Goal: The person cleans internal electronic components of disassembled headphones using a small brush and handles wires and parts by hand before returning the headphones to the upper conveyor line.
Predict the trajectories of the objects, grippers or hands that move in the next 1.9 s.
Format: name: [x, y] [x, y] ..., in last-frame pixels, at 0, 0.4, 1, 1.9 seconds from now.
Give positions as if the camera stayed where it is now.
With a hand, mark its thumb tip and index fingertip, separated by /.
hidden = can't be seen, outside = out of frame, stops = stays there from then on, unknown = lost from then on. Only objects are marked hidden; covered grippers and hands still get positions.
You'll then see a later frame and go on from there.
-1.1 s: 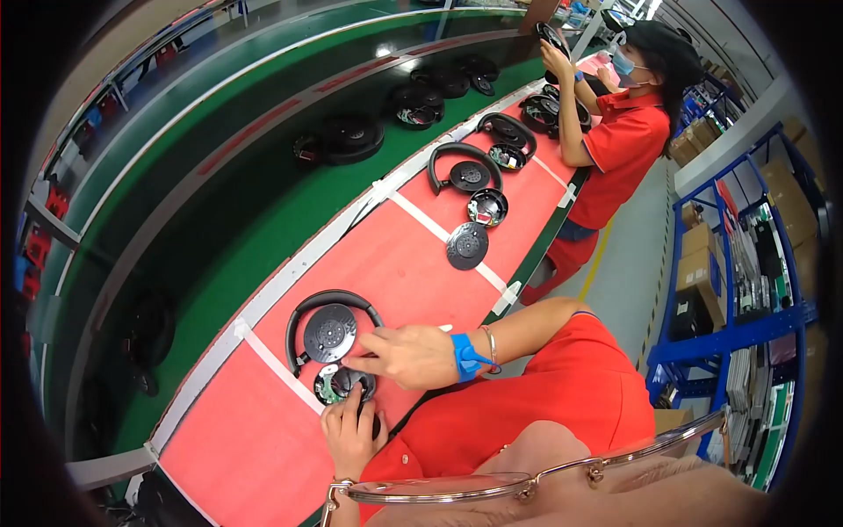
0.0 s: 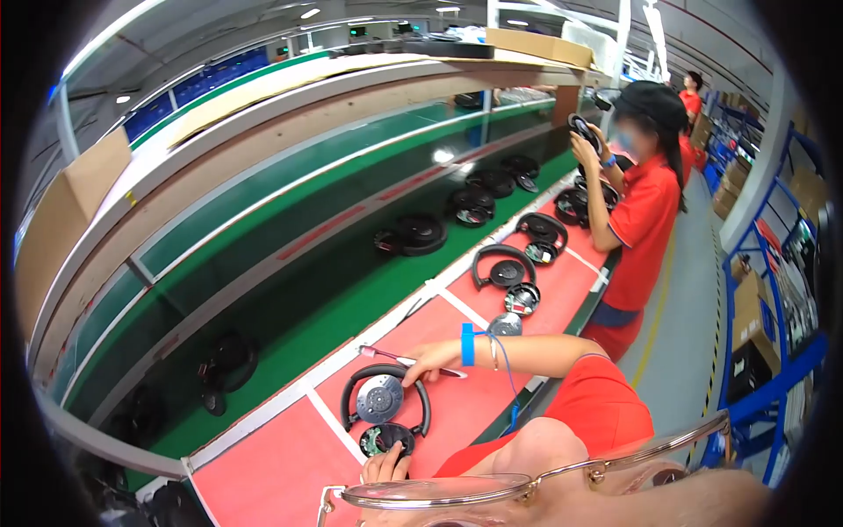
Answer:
black headphones with open earcup: [385, 408] [339, 356] [314, 312] [324, 309]
small red and white brush: [410, 361] [385, 322] [344, 288] [363, 281]
left hand: [410, 474]/[405, 459] [312, 404]/[309, 379] [284, 347]/[272, 335] [273, 358]/[253, 344]
right hand: [405, 387]/[403, 381] [382, 355]/[374, 339] [335, 310]/[344, 300] [358, 303]/[360, 281]

